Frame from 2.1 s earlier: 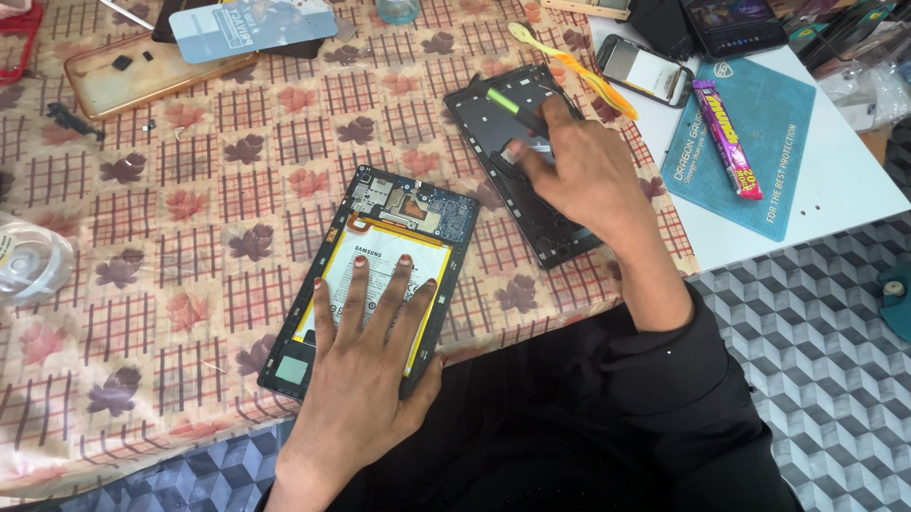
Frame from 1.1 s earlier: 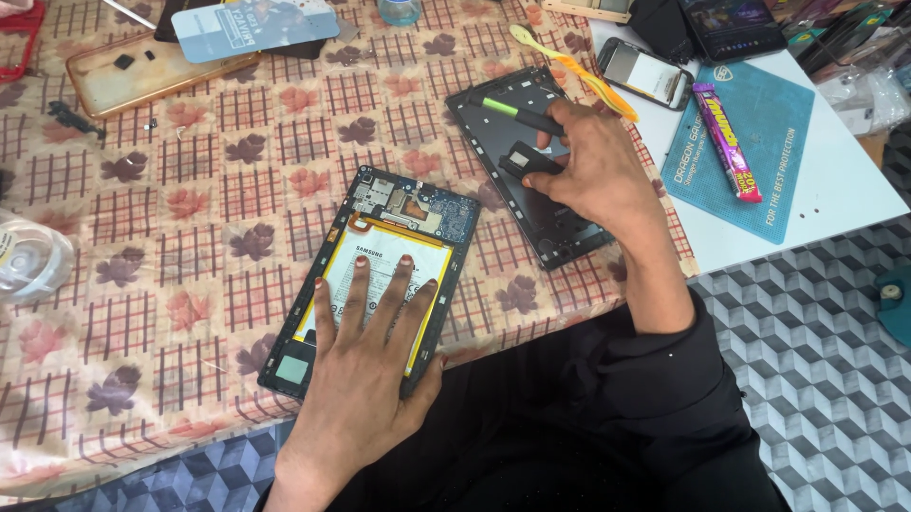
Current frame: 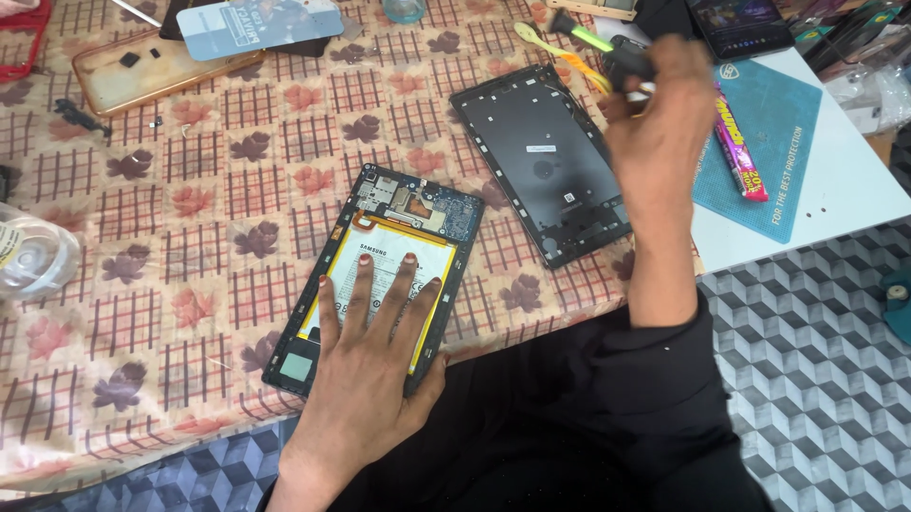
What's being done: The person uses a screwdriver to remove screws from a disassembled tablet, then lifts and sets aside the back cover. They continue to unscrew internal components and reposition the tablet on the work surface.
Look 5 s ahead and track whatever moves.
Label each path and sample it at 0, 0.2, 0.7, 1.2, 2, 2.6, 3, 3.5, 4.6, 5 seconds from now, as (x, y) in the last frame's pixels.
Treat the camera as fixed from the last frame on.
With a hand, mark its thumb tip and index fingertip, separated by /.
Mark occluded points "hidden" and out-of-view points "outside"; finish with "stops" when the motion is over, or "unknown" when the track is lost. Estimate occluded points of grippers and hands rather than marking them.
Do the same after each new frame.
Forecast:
opened tablet with exposed battery: (374, 282) (374, 282) (373, 282) (358, 290) stops
black and green screwdriver: (609, 50) (685, 46) (679, 38) (441, 127) (444, 153) (445, 165) (433, 171) (445, 163) (446, 150) (463, 159)
flat black plastic speaker module: (626, 67) (638, 81) (670, 120) (706, 164) stops
left hand: (436, 358)/(427, 283) (436, 357)/(428, 281) (434, 360)/(429, 285) (412, 352)/(406, 300) (413, 345)/(432, 294) (418, 342)/(432, 292) (424, 342)/(427, 291) stops
right hand: (622, 98)/(644, 79) (714, 103)/(714, 70) (671, 80)/(700, 67) (468, 170)/(447, 65) (437, 185)/(454, 88) (423, 202)/(450, 104) (430, 204)/(426, 124) (438, 182)/(450, 116) (447, 171)/(449, 86) (447, 176)/(447, 108)

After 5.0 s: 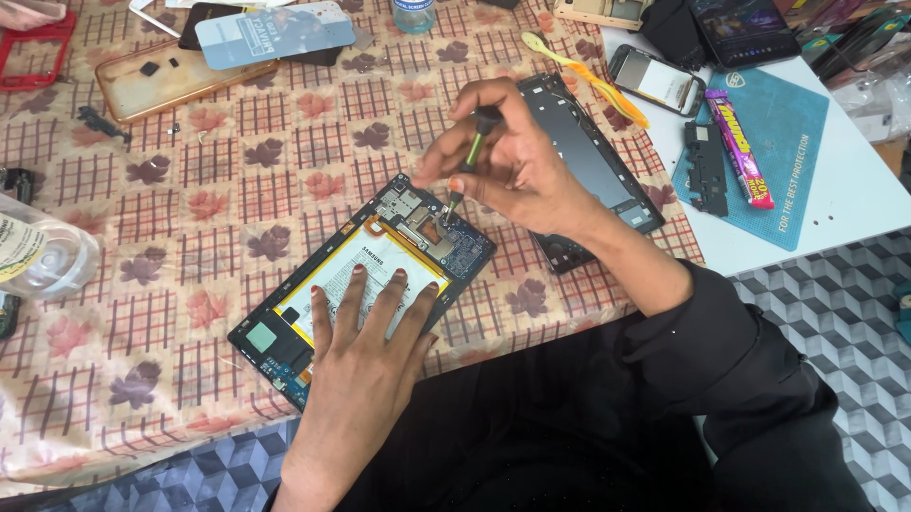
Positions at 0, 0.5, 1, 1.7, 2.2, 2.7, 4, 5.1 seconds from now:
black and green screwdriver: (468, 164) (464, 151) (484, 118) (538, 68) (446, 186) (441, 195) (447, 201) (448, 206)
left hand: (429, 343)/(426, 292) (430, 343)/(427, 292) (429, 342)/(427, 291) (426, 343)/(425, 291) (430, 341)/(425, 290) (431, 342)/(425, 291) (431, 342)/(425, 291) (462, 332)/(446, 278)
right hand: (453, 181)/(453, 115) (450, 190)/(436, 139) (471, 150)/(468, 87) (520, 97)/(546, 57) (436, 234)/(437, 118) (435, 239)/(435, 137) (449, 221)/(449, 160) (449, 235)/(454, 159)

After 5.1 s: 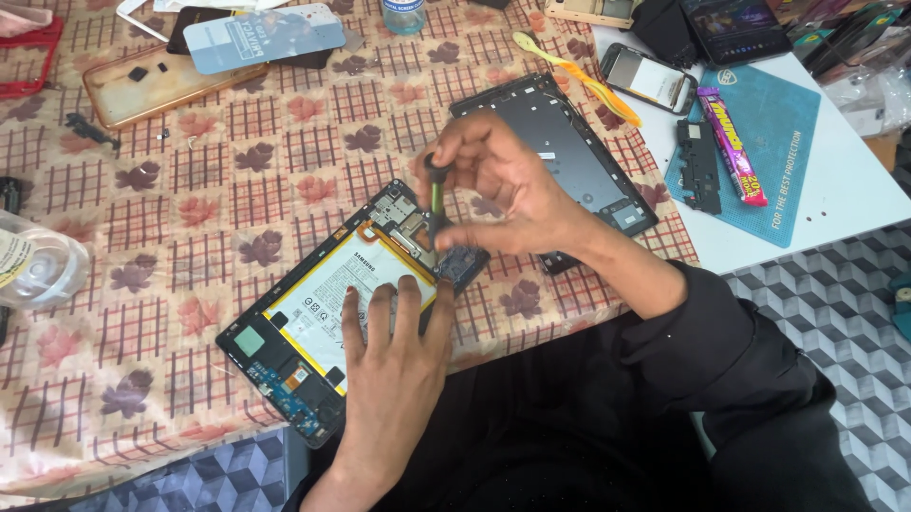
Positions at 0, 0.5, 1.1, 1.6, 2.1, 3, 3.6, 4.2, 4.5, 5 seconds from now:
black and green screwdriver: (437, 210) (442, 196) (459, 202) (428, 255) (431, 202) (466, 102) (456, 160) (456, 165) (454, 174) (459, 164)
left hand: (455, 336)/(438, 282) (440, 320)/(424, 295) (442, 309)/(425, 299) (435, 302)/(417, 303) (462, 308)/(422, 283) (477, 366)/(454, 294) (472, 370)/(457, 311) (472, 370)/(457, 311) (473, 371)/(457, 309) (489, 358)/(444, 279)
right hand: (439, 240)/(442, 164) (448, 213)/(454, 125) (464, 206)/(453, 140) (450, 308)/(438, 292) (445, 248)/(441, 239) (491, 135)/(465, 128) (448, 173)/(456, 99) (439, 186)/(458, 106) (458, 187)/(457, 119) (453, 189)/(458, 114)

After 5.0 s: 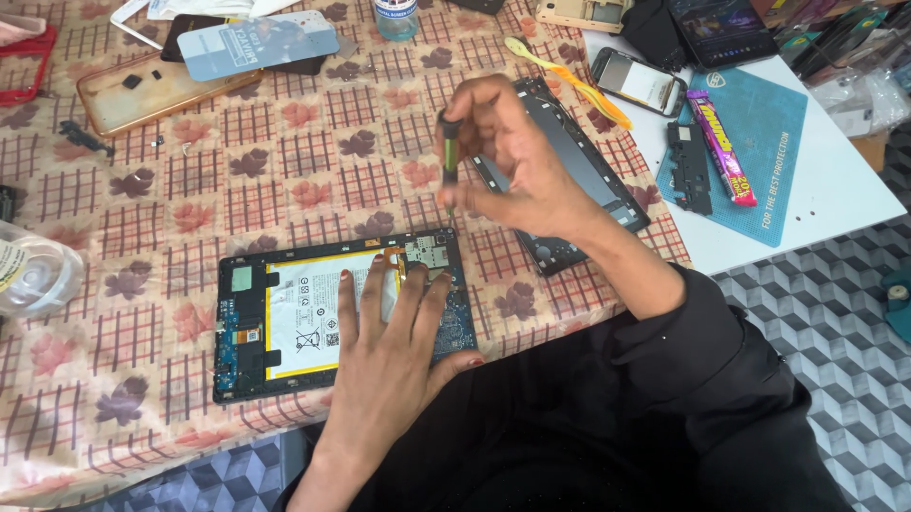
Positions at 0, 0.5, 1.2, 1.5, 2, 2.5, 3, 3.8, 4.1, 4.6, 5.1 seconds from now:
black and green screwdriver: (450, 166) (447, 169) (517, 83) (490, 85) (508, 60) (517, 76) (511, 59) (418, 160) (417, 166) (416, 174) (423, 190)
left hand: (483, 360)/(438, 281) (483, 360)/(440, 282) (480, 356)/(440, 281) (477, 354)/(439, 282) (477, 353)/(438, 280) (478, 353)/(438, 279) (478, 354)/(437, 281) (502, 370)/(454, 289) stops
right hand: (445, 191)/(449, 116) (448, 184)/(450, 116) (504, 100)/(536, 37) (492, 129)/(505, 26) (506, 126)/(525, 25) (507, 126)/(537, 17) (500, 108)/(522, 33) (415, 214)/(439, 85) (413, 217)/(429, 98) (410, 224)/(424, 111) (421, 216)/(425, 144)

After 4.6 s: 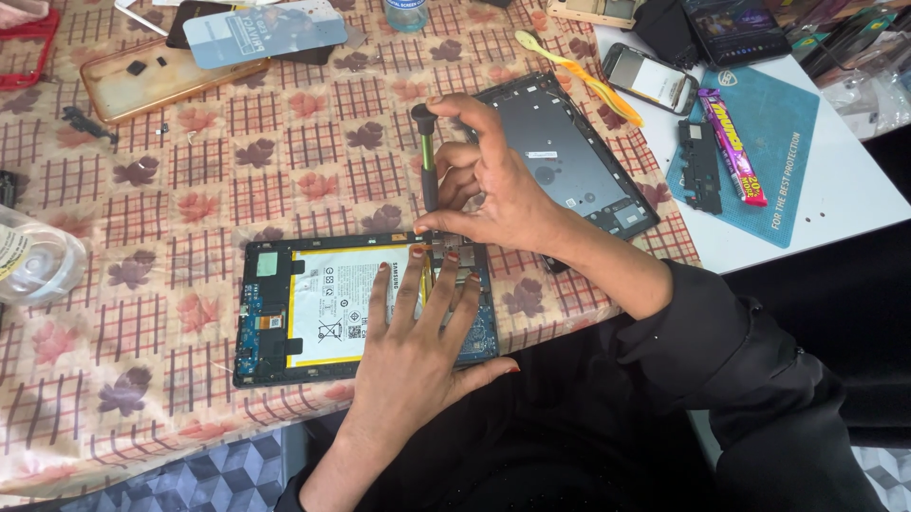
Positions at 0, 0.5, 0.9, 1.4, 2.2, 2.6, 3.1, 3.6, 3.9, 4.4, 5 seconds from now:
black and green screwdriver: (428, 168) (437, 184) (440, 174) (439, 173) (447, 174) (500, 103) (449, 165) (447, 166) (443, 175) (461, 168) (427, 197)
right hand: (421, 218)/(440, 103) (433, 210)/(441, 137) (443, 194)/(441, 122) (444, 199)/(457, 129) (452, 188)/(466, 122) (487, 123)/(520, 59) (455, 174)/(468, 109) (450, 184)/(463, 117) (448, 194)/(451, 123) (443, 184)/(431, 162) (437, 241)/(438, 225)

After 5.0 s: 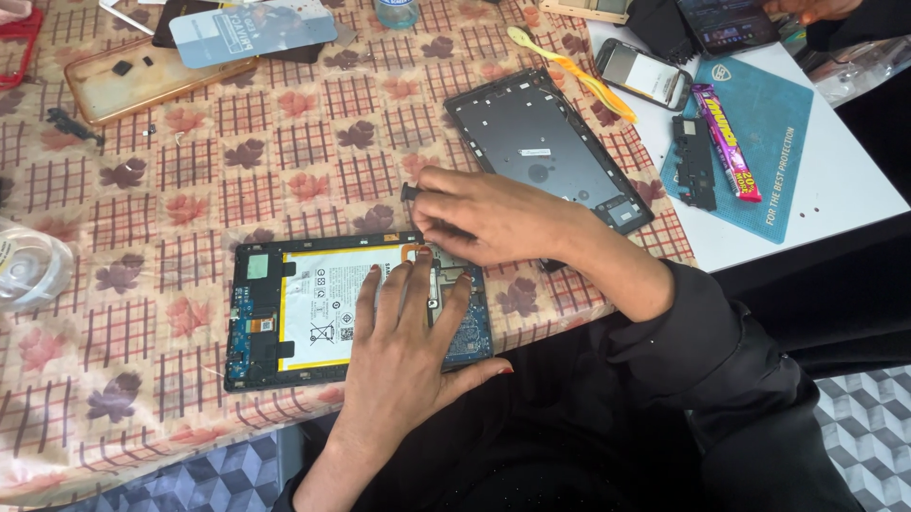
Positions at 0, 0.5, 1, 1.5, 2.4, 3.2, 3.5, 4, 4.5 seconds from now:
black and green screwdriver: (420, 195) (414, 195) (409, 198) (408, 199) (415, 193) (402, 203) (405, 184) (415, 206) (423, 216)
right hand: (431, 240)/(432, 224) (429, 241)/(433, 223) (426, 240)/(428, 226) (426, 239)/(433, 227) (451, 225)/(433, 225) (445, 236)/(429, 224) (449, 220)/(430, 214) (448, 225)/(415, 225) (455, 232)/(418, 235)

